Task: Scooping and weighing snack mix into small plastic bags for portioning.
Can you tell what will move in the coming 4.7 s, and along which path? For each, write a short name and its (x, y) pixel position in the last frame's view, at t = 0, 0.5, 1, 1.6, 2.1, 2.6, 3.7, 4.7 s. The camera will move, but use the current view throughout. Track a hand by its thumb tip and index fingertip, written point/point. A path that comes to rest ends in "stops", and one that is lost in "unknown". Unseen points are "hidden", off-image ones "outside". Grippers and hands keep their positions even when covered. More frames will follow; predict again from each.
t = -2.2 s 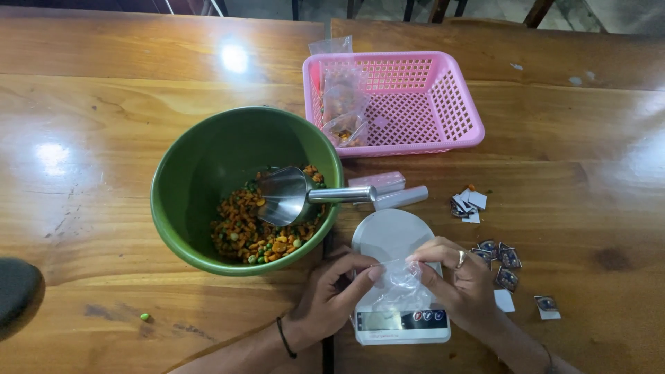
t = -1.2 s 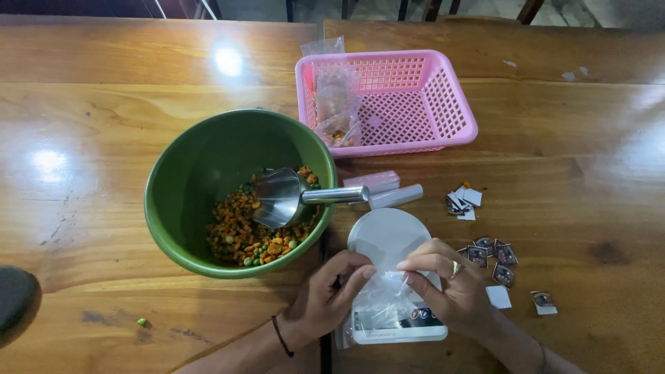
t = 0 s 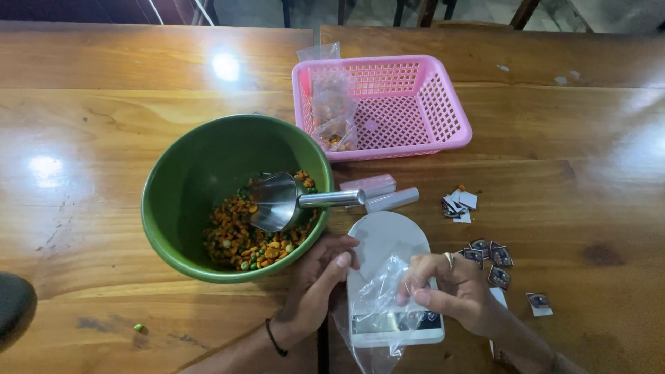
empty clear plastic bag: (378, 314) (384, 342) (378, 344) (369, 358) (375, 355) (384, 355) (396, 357) (392, 348)
left hand: (347, 260)/(360, 248) (379, 301)/(387, 285) (373, 297)/(364, 317) (382, 322)/(364, 333) (377, 317)/(349, 330) (390, 328)/(351, 335) (396, 344)/(360, 347) (386, 314)/(361, 330)
right hand: (415, 295)/(413, 298) (399, 327)/(399, 323) (389, 335)/(398, 318) (400, 363)/(395, 357) (387, 341)/(390, 334) (393, 339)/(403, 331) (400, 332)/(411, 335) (411, 321)/(414, 328)

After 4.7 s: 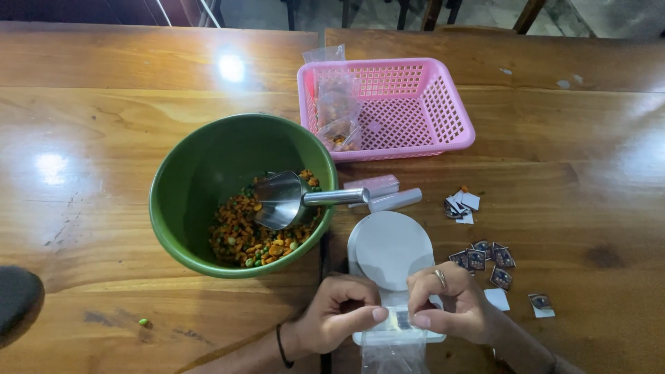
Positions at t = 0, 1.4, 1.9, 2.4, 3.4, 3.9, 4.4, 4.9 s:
empty clear plastic bag: (394, 343) (397, 237) (395, 238) (393, 241) (389, 247) (388, 245) (402, 255) (377, 325)
left hand: (389, 310)/(363, 326) (359, 255)/(357, 253) (366, 263)/(362, 238) (363, 261)/(364, 242) (355, 254)/(361, 251) (348, 247)/(356, 243) (344, 261)/(357, 253) (372, 294)/(377, 278)
right hand: (413, 316)/(416, 324) (444, 253)/(439, 249) (441, 250)/(434, 248) (440, 256)/(425, 241) (422, 266)/(415, 224) (423, 259)/(416, 227) (439, 250)/(433, 243) (382, 309)/(380, 297)

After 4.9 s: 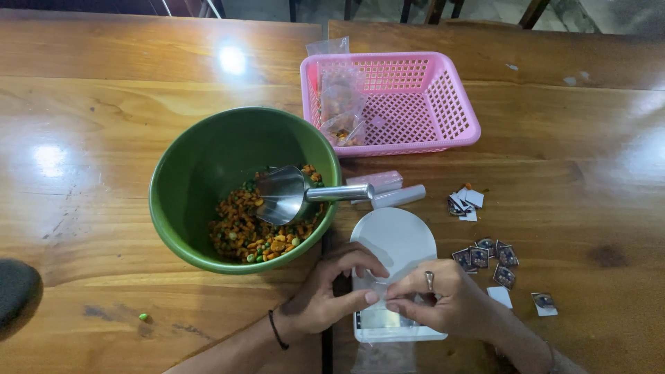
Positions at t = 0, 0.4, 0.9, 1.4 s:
empty clear plastic bag: (382, 324) (395, 329) (400, 347) (396, 319)
left hand: (378, 294)/(384, 277) (386, 298)/(367, 298) (390, 330)/(370, 332) (389, 302)/(388, 301)
right hand: (388, 308)/(386, 296) (389, 302)/(394, 293) (395, 323)/(408, 320) (427, 311)/(411, 297)

